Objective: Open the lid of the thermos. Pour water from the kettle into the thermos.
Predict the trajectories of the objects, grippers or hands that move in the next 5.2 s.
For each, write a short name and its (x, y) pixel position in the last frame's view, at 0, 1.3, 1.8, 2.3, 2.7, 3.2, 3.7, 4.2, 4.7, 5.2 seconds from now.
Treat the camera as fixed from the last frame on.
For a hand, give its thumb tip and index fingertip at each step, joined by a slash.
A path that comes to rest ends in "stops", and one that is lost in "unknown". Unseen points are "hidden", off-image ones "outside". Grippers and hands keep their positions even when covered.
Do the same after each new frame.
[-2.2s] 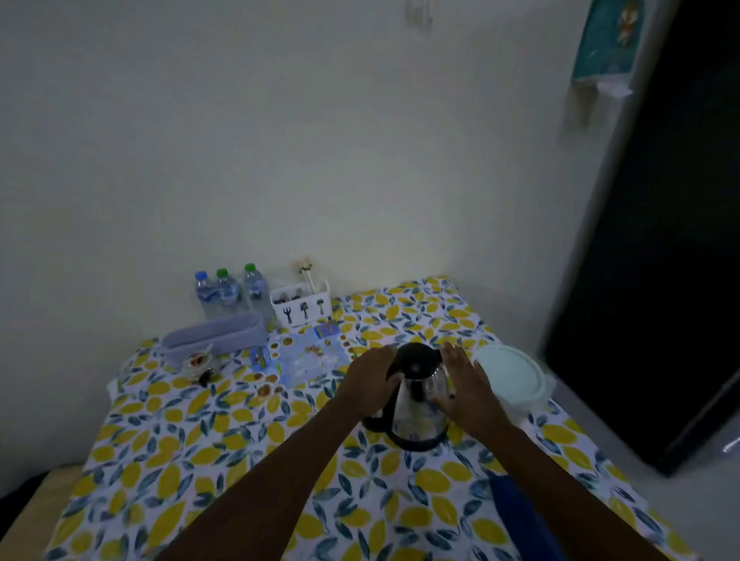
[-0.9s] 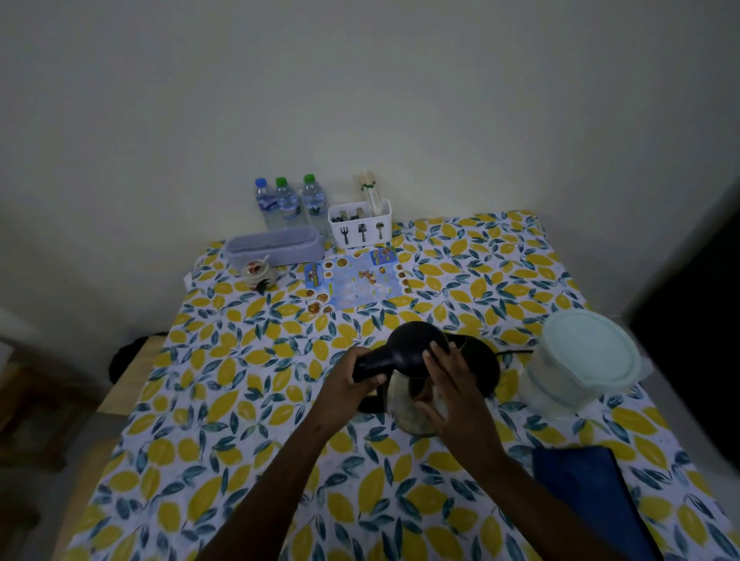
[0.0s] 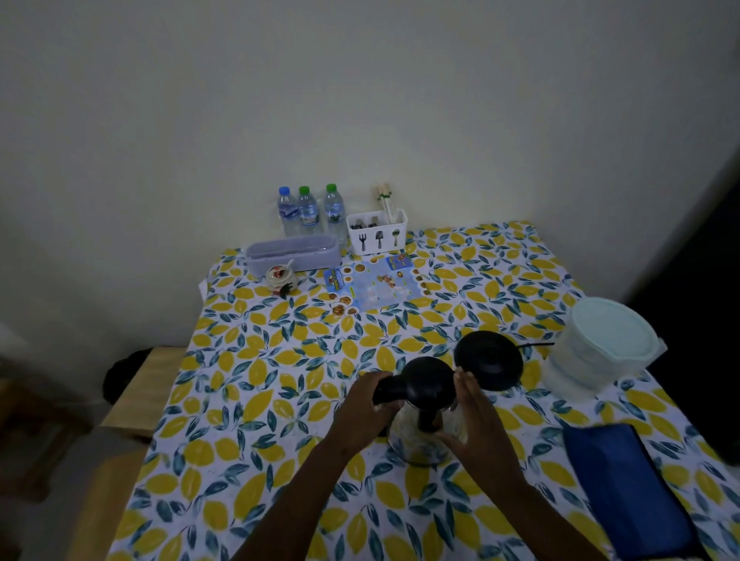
clear plastic pitcher with mint lid: (597, 349) (597, 349) (597, 349) (597, 349) (597, 349) (611, 341) (586, 347) (579, 340) (544, 351) (516, 360)
left hand: (404, 400)/(394, 378) (382, 368)/(380, 349) (350, 374)/(360, 360) (448, 365)/(444, 337) (574, 364)/(571, 339) (664, 348)/(629, 313) (644, 360)/(625, 317) (644, 357)/(622, 314) (628, 359)/(563, 313) (560, 358)/(508, 324)
right hand: (431, 431)/(455, 372) (441, 440)/(456, 382) (442, 445)/(458, 381) (483, 427)/(497, 376) (597, 426)/(618, 390) (689, 340)/(672, 348) (633, 326)/(634, 358) (636, 325)/(647, 349) (581, 312)/(607, 341) (530, 307)/(558, 332)

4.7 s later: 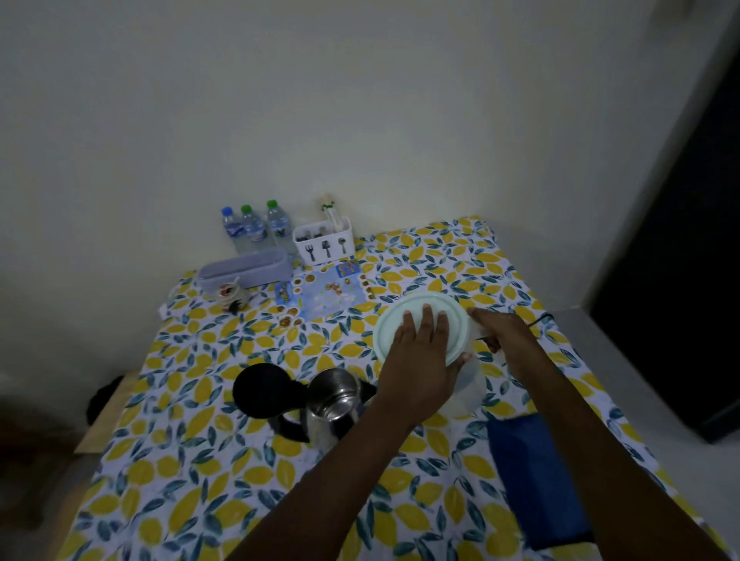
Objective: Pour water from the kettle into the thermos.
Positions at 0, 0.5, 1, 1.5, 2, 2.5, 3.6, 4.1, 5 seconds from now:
clear plastic pitcher with mint lid: (437, 348) (403, 360) (395, 359) (396, 356) (395, 355) (395, 354) (396, 360) (402, 356) (510, 332)
left hand: (468, 353)/(436, 312) (400, 358)/(381, 327) (379, 356)/(364, 323) (375, 356)/(361, 327) (372, 357)/(356, 326) (372, 358)/(356, 324) (375, 352)/(368, 334) (421, 373)/(408, 351) (534, 353)/(528, 327)
right hand: (465, 308)/(484, 335) (402, 309)/(425, 331) (383, 306)/(405, 322) (373, 306)/(403, 324) (374, 307)/(398, 317) (377, 306)/(402, 318) (385, 307)/(407, 324) (413, 308)/(436, 328) (554, 313)/(567, 334)

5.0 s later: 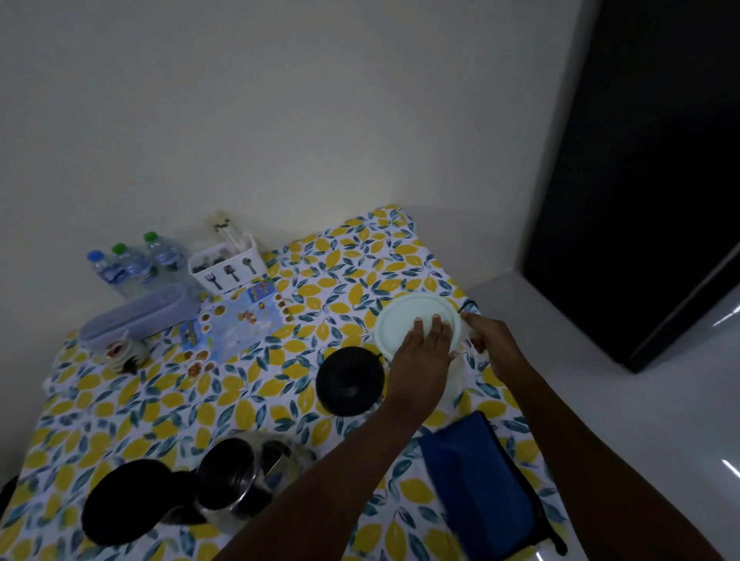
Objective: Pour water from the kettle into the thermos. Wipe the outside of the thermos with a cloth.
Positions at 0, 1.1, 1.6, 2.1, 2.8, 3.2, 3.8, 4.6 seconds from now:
steel electric kettle with black lid and handle: (247, 477) (247, 477) (247, 477) (258, 484) (273, 488) (273, 490) (250, 486) (250, 486)
clear plastic pitcher with mint lid: (423, 341) (440, 346) stops
left hand: (446, 364)/(438, 334) (391, 409)/(389, 377) (241, 503)/(244, 463) (129, 525)/(57, 508) (241, 492)/(230, 444) (245, 484)/(221, 436) (323, 489)/(324, 452) (416, 486)/(416, 459)
right hand: (461, 314)/(476, 335) (436, 389)/(449, 350) (273, 527)/(285, 449) (251, 545)/(268, 463) (267, 531)/(273, 454) (271, 527)/(277, 453) (353, 515)/(358, 450) (445, 506)/(455, 461)

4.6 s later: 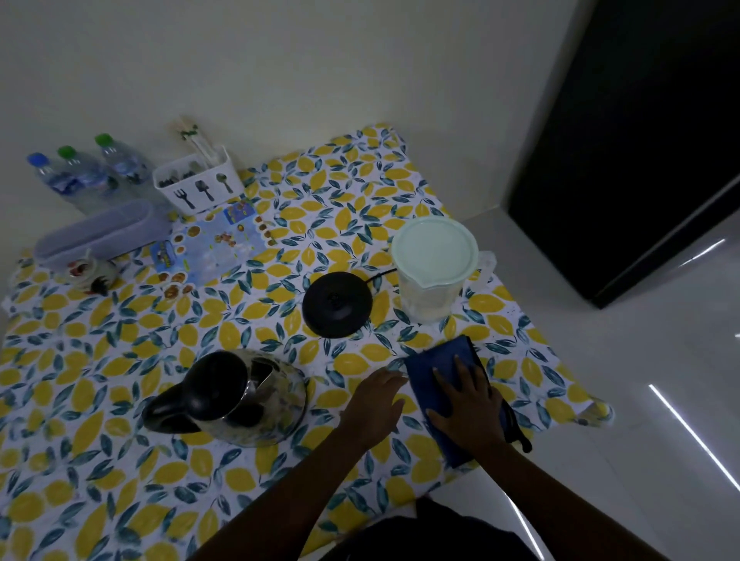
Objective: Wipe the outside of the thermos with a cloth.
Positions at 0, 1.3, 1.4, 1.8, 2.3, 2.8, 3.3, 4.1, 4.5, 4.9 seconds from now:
steel electric kettle with black lid and handle: (240, 398) (258, 401) (255, 402) (263, 401) (265, 399) (252, 396) (251, 390) (240, 393) (235, 402) (235, 410)
blue cloth with black trim: (454, 393) (282, 360) (265, 358) (270, 368) (239, 359) (268, 404) (233, 435) (222, 438) (228, 450) (256, 428)
left hand: (403, 398)/(403, 376) (228, 375)/(220, 356) (234, 378)/(221, 354) (237, 374)/(223, 351) (235, 374)/(221, 351) (237, 373)/(225, 348) (233, 387)/(225, 343) (229, 382)/(229, 344) stops
right hand: (428, 415)/(439, 378) (271, 333)/(265, 314) (253, 337)/(240, 324) (261, 348)/(253, 352) (229, 336)/(224, 349) (276, 368)/(276, 375) (201, 452)/(279, 386) (186, 446)/(271, 405) (207, 446)/(279, 396) (256, 412)/(283, 384)

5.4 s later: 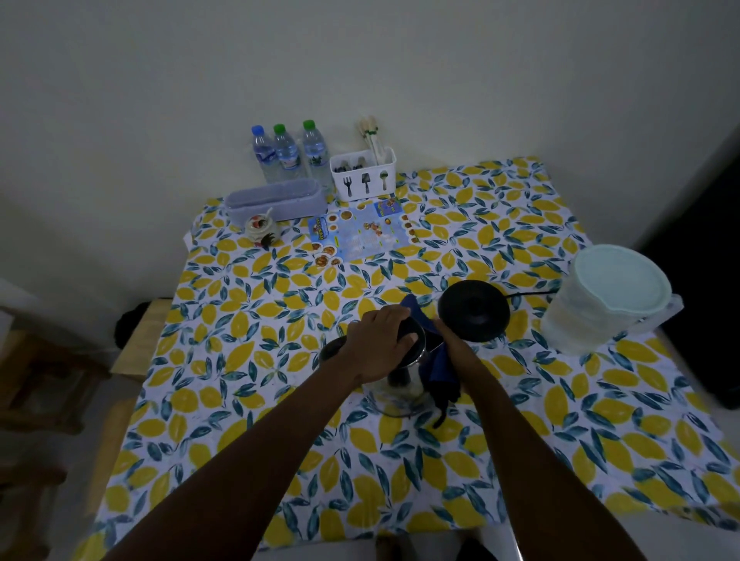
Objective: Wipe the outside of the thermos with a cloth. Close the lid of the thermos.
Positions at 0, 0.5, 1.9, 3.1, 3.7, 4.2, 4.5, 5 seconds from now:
steel electric kettle with black lid and handle: (398, 370) (411, 364) (410, 367) (410, 367) (384, 370) (424, 337) (477, 289) (484, 279)
blue cloth with black trim: (436, 359) (420, 339) (560, 391) (585, 410) stops
left hand: (411, 333)/(406, 309) (410, 325)/(404, 311) (534, 384)/(527, 371) (409, 374)/(408, 347) (369, 359)/(355, 338) (415, 321)/(399, 315) (467, 276)/(452, 273) (472, 265)/(456, 260)
right hand: (430, 320)/(416, 333) (396, 308)/(388, 315) (567, 412)/(570, 396) (448, 403)/(462, 356) (388, 399)/(397, 345) (430, 359)/(447, 304) (479, 314)/(500, 258) (488, 298)/(503, 246)

